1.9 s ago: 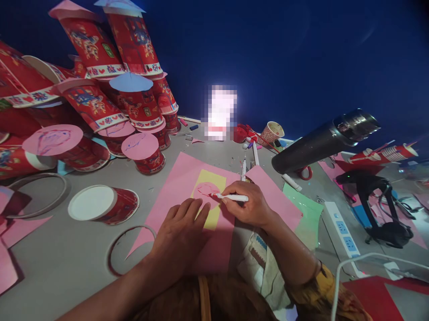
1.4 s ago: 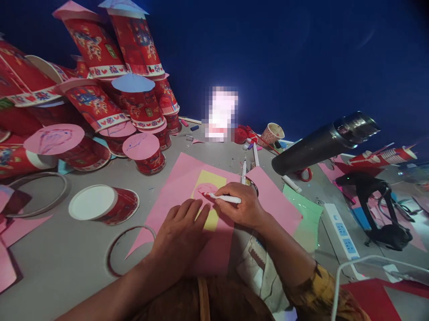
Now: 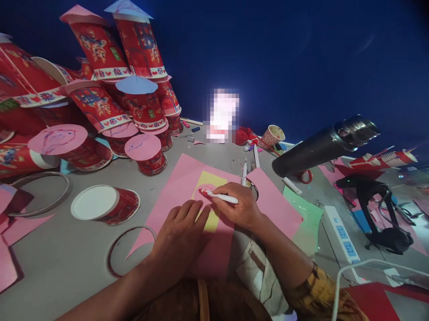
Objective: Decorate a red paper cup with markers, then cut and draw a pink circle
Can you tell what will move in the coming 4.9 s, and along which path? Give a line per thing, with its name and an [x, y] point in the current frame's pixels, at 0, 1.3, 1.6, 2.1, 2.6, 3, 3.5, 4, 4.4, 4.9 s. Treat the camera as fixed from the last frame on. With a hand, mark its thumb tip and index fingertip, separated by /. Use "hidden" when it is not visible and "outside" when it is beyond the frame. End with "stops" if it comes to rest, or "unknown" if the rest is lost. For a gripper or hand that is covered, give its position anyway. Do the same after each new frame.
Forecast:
white marker with red tip: [219, 196] [227, 201] [232, 197] [233, 201] [238, 195] [230, 192] [221, 199] stops
right hand: [213, 196]/[210, 195] [221, 200]/[219, 203] [225, 196]/[225, 200] [226, 198]/[226, 204] [231, 192]/[231, 198] [224, 191]/[222, 191] [213, 199]/[210, 198] [213, 197]/[212, 198] [217, 195]/[217, 198] [215, 195]/[216, 198]

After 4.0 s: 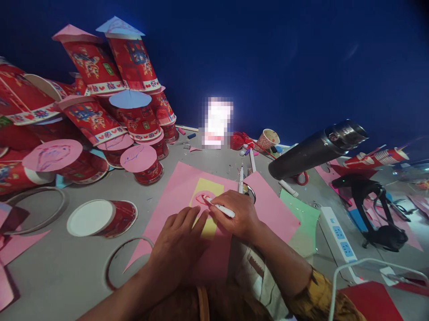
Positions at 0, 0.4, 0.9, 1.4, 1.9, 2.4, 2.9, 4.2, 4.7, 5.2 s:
white marker with red tip: [219, 207] [224, 205] [221, 206] [224, 204] [225, 203] [226, 202] [228, 203] [241, 189] [227, 202] [221, 210]
right hand: [211, 205]/[209, 205] [214, 202]/[215, 205] [213, 203]/[214, 205] [217, 202]/[217, 205] [218, 201]/[218, 204] [220, 200]/[220, 204] [223, 199]/[223, 205] [236, 190]/[234, 188] [222, 201]/[222, 201] [215, 210]/[212, 209]

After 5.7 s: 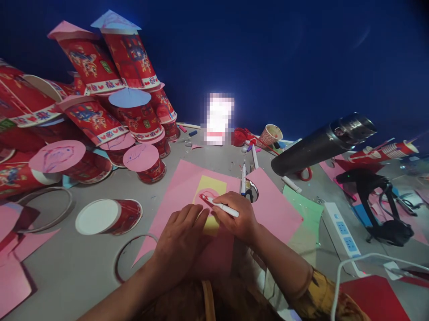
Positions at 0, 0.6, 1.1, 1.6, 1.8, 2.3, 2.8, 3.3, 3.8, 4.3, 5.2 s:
white marker with red tip: [220, 206] [218, 205] [226, 198] [223, 202] [220, 202] [215, 200] [243, 185] [258, 173] [268, 170] [257, 171] [273, 174]
left hand: [201, 234]/[210, 216] [201, 235]/[209, 218] [199, 233]/[208, 216] [199, 232]/[209, 214] [198, 231]/[210, 213] [197, 232]/[210, 213] [199, 229]/[208, 214] [198, 218]/[197, 208] [197, 218]/[196, 213] [197, 216]/[193, 210] [204, 221]/[203, 228]
right hand: [214, 207]/[211, 205] [209, 206]/[208, 206] [223, 198]/[220, 197] [217, 204]/[214, 202] [213, 205]/[210, 202] [211, 202]/[209, 198] [239, 186]/[237, 182] [262, 172]/[255, 169] [271, 167]/[265, 164] [254, 175]/[250, 169] [243, 184]/[245, 176]

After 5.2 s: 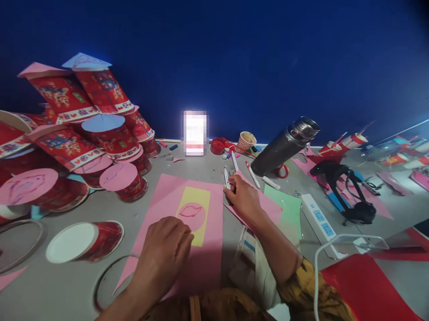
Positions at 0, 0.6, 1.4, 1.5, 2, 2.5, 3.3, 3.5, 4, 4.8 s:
white marker with blue end: [227, 179] [205, 197] [197, 215] [196, 215] [197, 215] [198, 214] [200, 214] [200, 214] [225, 192] [231, 187]
left hand: [188, 231]/[189, 239] [191, 239]/[195, 236] [188, 243]/[194, 240] [188, 243]/[194, 240] [187, 245]/[194, 240] [188, 245]/[194, 241] [187, 245]/[194, 239] [187, 245]/[194, 240] [183, 233]/[183, 233] [191, 237]/[193, 245]
right hand: [227, 189]/[228, 181] [208, 216]/[205, 196] [195, 214]/[196, 215] [194, 214]/[195, 215] [194, 214]/[193, 217] [194, 213]/[194, 216] [194, 213]/[194, 216] [194, 213]/[194, 216] [221, 194]/[219, 189] [258, 180]/[256, 181]

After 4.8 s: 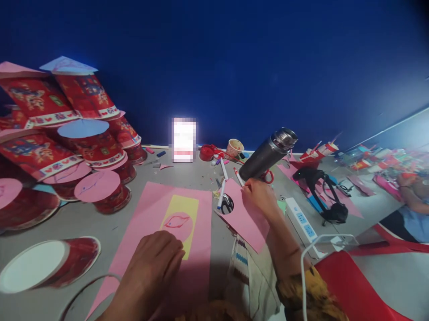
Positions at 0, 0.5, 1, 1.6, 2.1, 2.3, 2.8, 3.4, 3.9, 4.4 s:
white marker with red tip: [240, 179] [238, 178] [201, 205] [198, 199] [197, 201] [194, 202] [194, 205] [197, 204] [199, 213] [207, 206]
pink paper circle with fish drawing: [178, 226] [178, 226] [178, 226] [178, 226] [178, 226] [178, 226] [180, 231] [181, 235] [179, 226] [179, 226]
left hand: [177, 250]/[179, 259] [177, 257]/[185, 259] [167, 262]/[182, 251] [173, 260]/[184, 249] [175, 259]/[183, 247] [175, 260]/[183, 248] [170, 256]/[180, 243] [168, 247]/[158, 223] [175, 259]/[186, 253] [165, 263]/[182, 245]
right hand: [245, 187]/[244, 188] [241, 183]/[242, 183] [201, 238]/[197, 207] [197, 212]/[188, 203] [194, 216]/[188, 205] [193, 219]/[186, 208] [194, 220]/[186, 212] [193, 220]/[189, 210] [198, 218]/[191, 211] [207, 208]/[200, 205]

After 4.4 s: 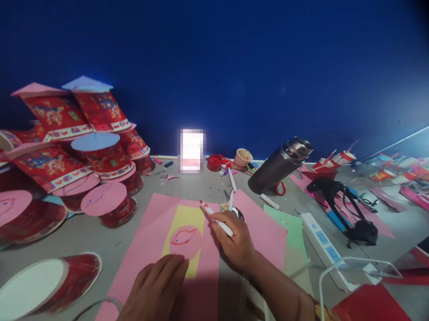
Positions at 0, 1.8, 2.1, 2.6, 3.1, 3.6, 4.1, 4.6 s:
white marker with blue end: [231, 201] [222, 202] [232, 199] [208, 248] [197, 246] stops
left hand: [171, 283]/[189, 263] [169, 288]/[188, 269] [173, 287]/[190, 269] [173, 289]/[190, 269] stops
right hand: [217, 222]/[209, 218] [227, 207]/[219, 207] [233, 200]/[231, 199] [202, 244]/[203, 249] [195, 246]/[190, 246] [193, 245]/[188, 245] stops

